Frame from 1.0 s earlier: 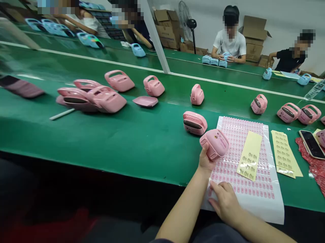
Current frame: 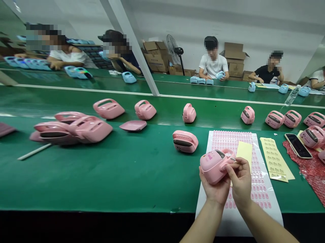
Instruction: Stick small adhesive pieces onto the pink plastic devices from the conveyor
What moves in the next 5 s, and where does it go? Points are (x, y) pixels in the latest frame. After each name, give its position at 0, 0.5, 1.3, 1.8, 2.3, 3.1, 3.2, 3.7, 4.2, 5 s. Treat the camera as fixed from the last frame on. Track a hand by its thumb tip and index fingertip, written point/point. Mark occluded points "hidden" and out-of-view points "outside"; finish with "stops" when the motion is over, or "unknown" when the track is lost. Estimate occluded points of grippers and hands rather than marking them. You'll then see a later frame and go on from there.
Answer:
pink plastic device with handle: (216, 165) (218, 166) (222, 169) (214, 178) (214, 180) (224, 184) (231, 185) (237, 191) (236, 190) (222, 175)
half-used yellow sticker strip: (244, 157) (244, 157) (244, 157) (244, 157) (244, 157) (244, 157) (244, 157) (244, 157) (244, 157) (243, 169)
left hand: (204, 166)/(220, 156) (206, 164)/(221, 153) (212, 166)/(222, 156) (198, 181)/(210, 167) (196, 182)/(207, 167) (215, 197)/(211, 166) (220, 199)/(216, 167) (236, 214)/(235, 171) (235, 213)/(232, 170) (213, 163)/(217, 158)
right hand: (228, 166)/(235, 160) (229, 167)/(232, 164) (235, 163)/(240, 150) (262, 207)/(258, 188) (272, 210)/(266, 199) (270, 194)/(270, 177) (263, 186)/(262, 165) (246, 186)/(235, 160) (243, 183)/(238, 157) (249, 163)/(249, 166)

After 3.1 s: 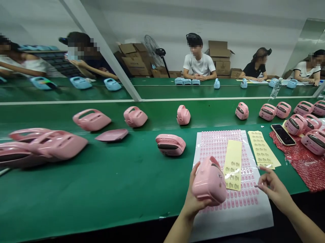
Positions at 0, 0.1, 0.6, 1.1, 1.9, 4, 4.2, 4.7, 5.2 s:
pink plastic device with handle: (210, 182) (217, 182) (223, 188) (222, 187) (207, 174) (219, 178) (216, 176) (223, 124) (226, 114)
left hand: (201, 196)/(197, 167) (207, 197)/(202, 166) (225, 209)/(221, 168) (223, 208)/(218, 167) (198, 163)/(204, 157) (212, 164)/(213, 157) (205, 165)/(215, 160) (203, 147)/(210, 148) (213, 158)/(218, 163)
right hand: (257, 184)/(256, 168) (249, 177)/(248, 158) (231, 181)/(220, 157) (228, 178)/(222, 153) (237, 158)/(238, 161) (219, 169)/(221, 173) (234, 151)/(232, 147) (230, 119)/(233, 110) (213, 105)/(216, 103)

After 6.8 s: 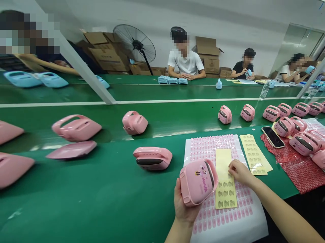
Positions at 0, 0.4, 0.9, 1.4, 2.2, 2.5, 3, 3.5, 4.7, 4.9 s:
pink plastic device with handle: (198, 182) (213, 180) (215, 182) (214, 182) (214, 179) (212, 178) (204, 179) (207, 175) stops
half-used yellow sticker strip: (225, 178) (232, 186) stops
left hand: (180, 177)/(189, 167) (206, 169)/(205, 162) (209, 171)/(207, 163) (208, 171)/(206, 163) (209, 170)/(205, 164) (208, 168)/(207, 164) (194, 172)/(200, 164) (192, 175)/(209, 160) (195, 177)/(208, 161) (196, 177)/(211, 162)
right hand: (230, 171)/(231, 173) (228, 166)/(232, 169) (212, 174)/(216, 176) (211, 173)/(217, 175) (250, 160)/(247, 157) (251, 212)/(246, 195) (252, 212)/(248, 206) (225, 176)/(231, 167) (218, 172)/(224, 165) (219, 175)/(221, 171)

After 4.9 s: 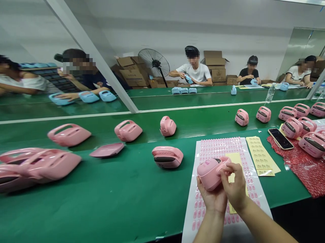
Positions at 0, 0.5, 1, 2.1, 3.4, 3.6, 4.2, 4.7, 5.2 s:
pink plastic device with handle: (213, 173) (213, 174) (225, 191) (228, 197) (226, 212) (226, 211) (222, 136) (227, 118) (235, 117)
half-used yellow sticker strip: (235, 181) (235, 181) (235, 181) (235, 181) (235, 181) (235, 181) (235, 181) (235, 181) (234, 173)
left hand: (203, 173)/(218, 161) (204, 173)/(213, 163) (227, 217)/(219, 174) (229, 227)/(221, 178) outside/(224, 180) outside/(223, 180) (220, 178)/(216, 159) (223, 184)/(225, 166) (225, 173)/(223, 161)
right hand: (224, 171)/(226, 166) (226, 163)/(236, 146) (228, 183)/(224, 160) (233, 177)/(230, 153) (233, 195)/(219, 193) (234, 198)/(221, 172) (232, 131)/(233, 125) (232, 117)/(236, 109) (236, 167)/(231, 154)

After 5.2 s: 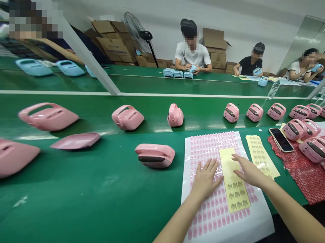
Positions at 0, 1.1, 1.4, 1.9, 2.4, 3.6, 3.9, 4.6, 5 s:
half-used yellow sticker strip: (234, 180) (244, 182) stops
left hand: (222, 176)/(220, 162) (247, 217)/(246, 210) (246, 219)/(247, 210) (242, 225)/(241, 207) (243, 226)/(241, 209) unknown
right hand: (235, 171)/(231, 156) (252, 198)/(247, 181) (254, 206)/(251, 188) (251, 224)/(247, 209) (252, 223)/(247, 217) (237, 137)/(235, 130) (237, 136)/(236, 125) (248, 225)/(242, 215) (248, 211)/(245, 200)

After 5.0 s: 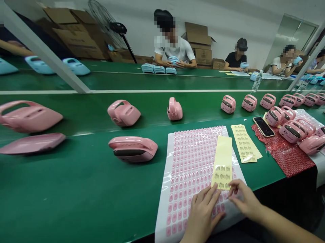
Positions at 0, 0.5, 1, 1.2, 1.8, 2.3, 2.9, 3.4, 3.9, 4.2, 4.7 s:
half-used yellow sticker strip: (223, 163) (223, 163) (223, 163) (223, 163) (220, 163) (220, 165) (220, 165) (220, 165) (218, 162) (218, 161) (214, 169)
left hand: (218, 209)/(221, 190) (218, 211)/(217, 193) (218, 211)/(217, 194) (217, 211)/(218, 194) (213, 211)/(219, 186) (211, 209)/(218, 187) (214, 214)/(216, 192) (214, 215)/(216, 193) (213, 217)/(218, 185) (209, 220)/(217, 184) (212, 211)/(211, 192)
right hand: (231, 191)/(228, 182) (224, 130)/(222, 123) (224, 131)/(222, 126) (224, 131)/(220, 127) (225, 189)/(219, 179) (229, 204)/(223, 199) (225, 135)/(224, 126) (226, 134)/(222, 125) (225, 169)/(223, 155) (222, 213)/(215, 202) (233, 151)/(230, 142)

